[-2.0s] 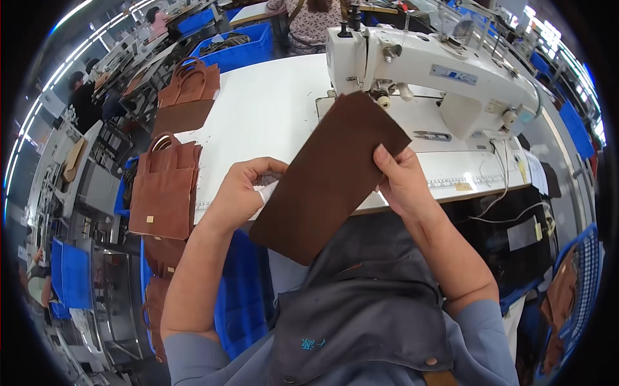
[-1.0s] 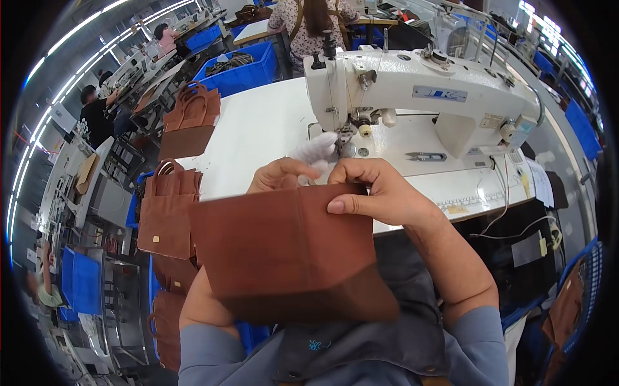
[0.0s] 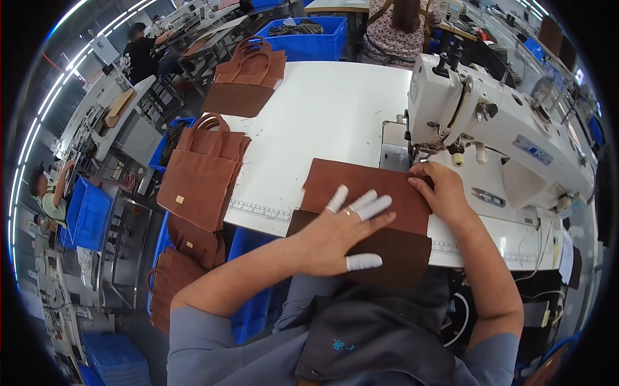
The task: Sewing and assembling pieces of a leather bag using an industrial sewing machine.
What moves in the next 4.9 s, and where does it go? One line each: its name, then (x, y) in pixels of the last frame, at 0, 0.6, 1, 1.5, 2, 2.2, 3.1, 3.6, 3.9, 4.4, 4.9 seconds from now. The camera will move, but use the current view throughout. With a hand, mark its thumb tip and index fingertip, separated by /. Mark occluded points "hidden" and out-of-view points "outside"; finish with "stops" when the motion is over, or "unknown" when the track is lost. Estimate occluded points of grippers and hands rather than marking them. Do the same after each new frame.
two-tone brown lining panel: (363, 218) (362, 217) (364, 217) (360, 218) (376, 181) (370, 181) (406, 205) (394, 205) (399, 209) (389, 203) (391, 190)
brown bag panel with handle and gold plate: (245, 80) (243, 79) (246, 74) (233, 98) (374, 229) (365, 232) (359, 248) (357, 250) (374, 256) (384, 261) (389, 259)
left hand: (374, 255)/(383, 202) (269, 72)/(248, 72) (247, 66)/(236, 68) (153, 39)/(179, 37) (346, 153)/(352, 165) (333, 162)/(341, 173) (383, 215)/(368, 176) (381, 203)/(374, 166) (384, 218)/(379, 161) (366, 224)/(344, 159) (333, 213)/(322, 184)
right hand: (410, 181)/(415, 173) (407, 191)/(414, 181) (407, 192)/(413, 179) (403, 182)/(410, 176) (405, 183)/(405, 185) (407, 180)/(406, 185) (406, 187)/(405, 185) (414, 198)/(396, 199) (418, 200)/(398, 207) (405, 244)/(388, 225) (419, 227)/(411, 217)

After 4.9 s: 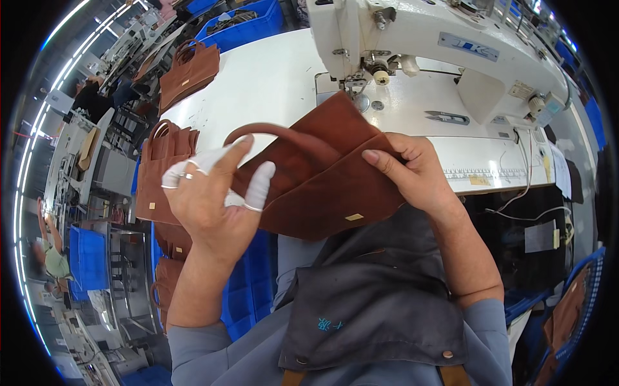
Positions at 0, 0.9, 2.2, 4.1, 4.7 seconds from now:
two-tone brown lining panel: (324, 130) (391, 189) (303, 213) (328, 140) (333, 138)
brown bag panel with handle and gold plate: (324, 193) (325, 205) (321, 228) (318, 208) (316, 204)
left hand: (266, 167)/(242, 141) (294, 208)/(286, 192) (319, 243)/(332, 226) (283, 207)/(264, 190) (285, 194)/(270, 176)
right hand: (364, 159)/(355, 152) (429, 175)/(392, 147) (354, 235)/(345, 235) (377, 159)/(340, 171) (341, 172)/(328, 172)

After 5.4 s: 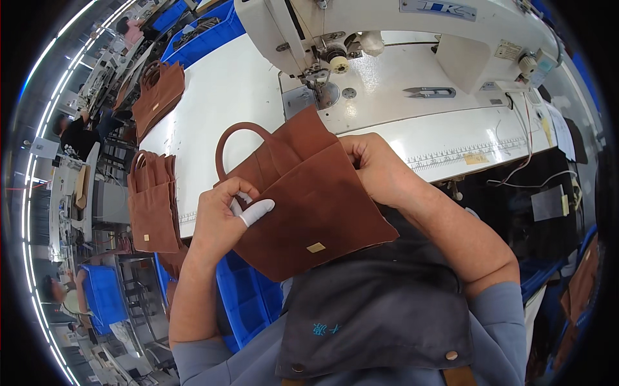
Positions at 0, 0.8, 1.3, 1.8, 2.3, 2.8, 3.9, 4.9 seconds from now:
two-tone brown lining panel: (302, 135) (292, 128) (312, 214) (333, 219) (318, 217) (309, 217) (305, 270) (297, 267)
brown bag panel with handle and gold plate: (309, 207) (285, 195) (258, 193) (296, 174) (265, 216) (259, 216) (261, 275) (265, 275)
left hand: (269, 205)/(254, 201) (388, 253)/(374, 207) (219, 170)/(209, 158) (323, 178)/(297, 132) (301, 163)/(297, 153) (292, 160)/(289, 150) (237, 241)/(231, 238) (250, 247)/(238, 242)
right hand: (318, 177)/(310, 164) (310, 150)/(306, 145) (312, 152)/(320, 155) (309, 158)/(320, 158) (309, 166)/(313, 155) (304, 173)/(317, 141) (263, 241)/(270, 229) (262, 232)/(268, 224)

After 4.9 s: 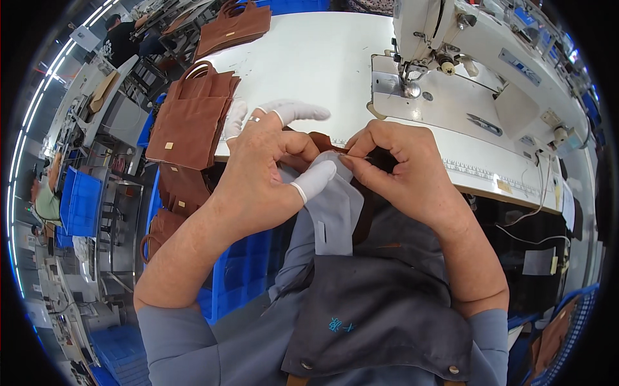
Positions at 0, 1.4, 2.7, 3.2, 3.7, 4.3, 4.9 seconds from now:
two-tone brown lining panel: (368, 207) (366, 214) (364, 205) (364, 205) (313, 187) (351, 185) (339, 176)
brown bag panel with handle and gold plate: (329, 207) (328, 212) (325, 207) (324, 205) (251, 180) (332, 156) (340, 144)
left hand: (329, 172)/(313, 165) (326, 169)/(313, 162) (329, 168)/(327, 158) (329, 170)/(321, 162) (305, 114)/(316, 108) (367, 134)/(376, 143) (374, 121)/(380, 121)
right hand: (347, 162)/(357, 157) (347, 172)/(354, 166) (346, 170)/(357, 168) (348, 169)/(360, 168) (328, 150)/(339, 131) (392, 166)/(377, 153) (393, 158)/(380, 144)

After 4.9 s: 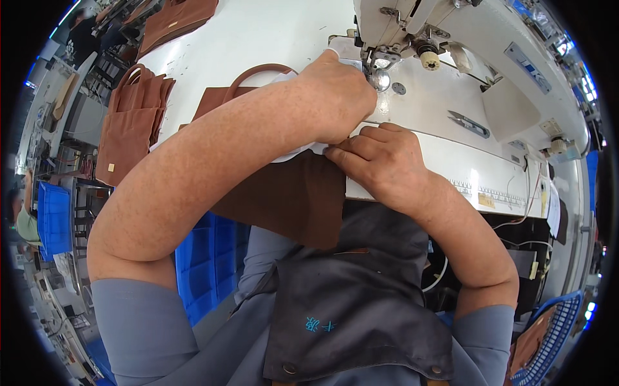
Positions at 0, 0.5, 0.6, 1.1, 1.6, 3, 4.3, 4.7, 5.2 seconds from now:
two-tone brown lining panel: (285, 193) (319, 205) (314, 207) (303, 201) (311, 200) (304, 204) (302, 195) stops
brown bag panel with handle and gold plate: (285, 154) (262, 122) (261, 120) (251, 123) (250, 117) (252, 117) (247, 119) stops
left hand: (329, 122)/(337, 121) (319, 179)/(326, 166) (308, 166)/(323, 154) (314, 144)/(339, 127) (324, 135)/(338, 124) (328, 143)/(342, 130) (331, 134)/(338, 128) (325, 134)/(339, 129) (335, 132)/(339, 125)
right hand: (351, 169)/(335, 153) (349, 167)/(340, 157) (349, 167)/(341, 156) (352, 169)/(337, 154) (354, 174)/(341, 157) (355, 181)/(349, 163) (351, 185)/(347, 166) (352, 184)/(345, 166) (356, 174)/(348, 156)

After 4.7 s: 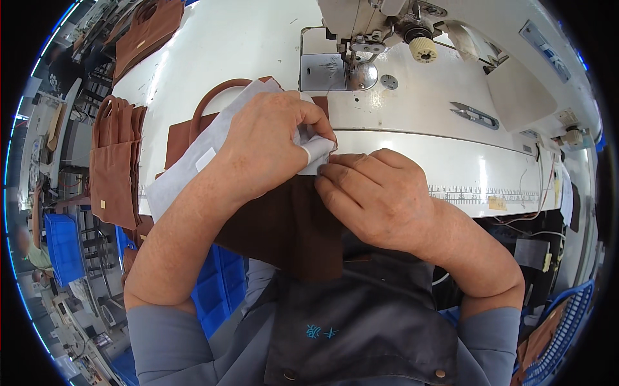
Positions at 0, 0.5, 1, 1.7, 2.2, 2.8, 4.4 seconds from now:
two-tone brown lining panel: (285, 222) (285, 218) (298, 201) (309, 212) (317, 187) (313, 150) (315, 152)
brown bag panel with handle and gold plate: (213, 150) (212, 147) (217, 131) (233, 123) (245, 101) (241, 78) (242, 81)
left hand: (306, 148)/(323, 140) (318, 143)/(322, 135) (317, 121)/(320, 113) (305, 154)/(320, 133) (315, 130)/(333, 111) (322, 94)/(338, 78) (322, 90)/(339, 79)
right hand: (342, 203)/(332, 184) (346, 191)/(334, 173) (355, 181)/(346, 160) (355, 178)/(349, 161) (365, 150)/(349, 130) (369, 112)/(356, 95) unknown

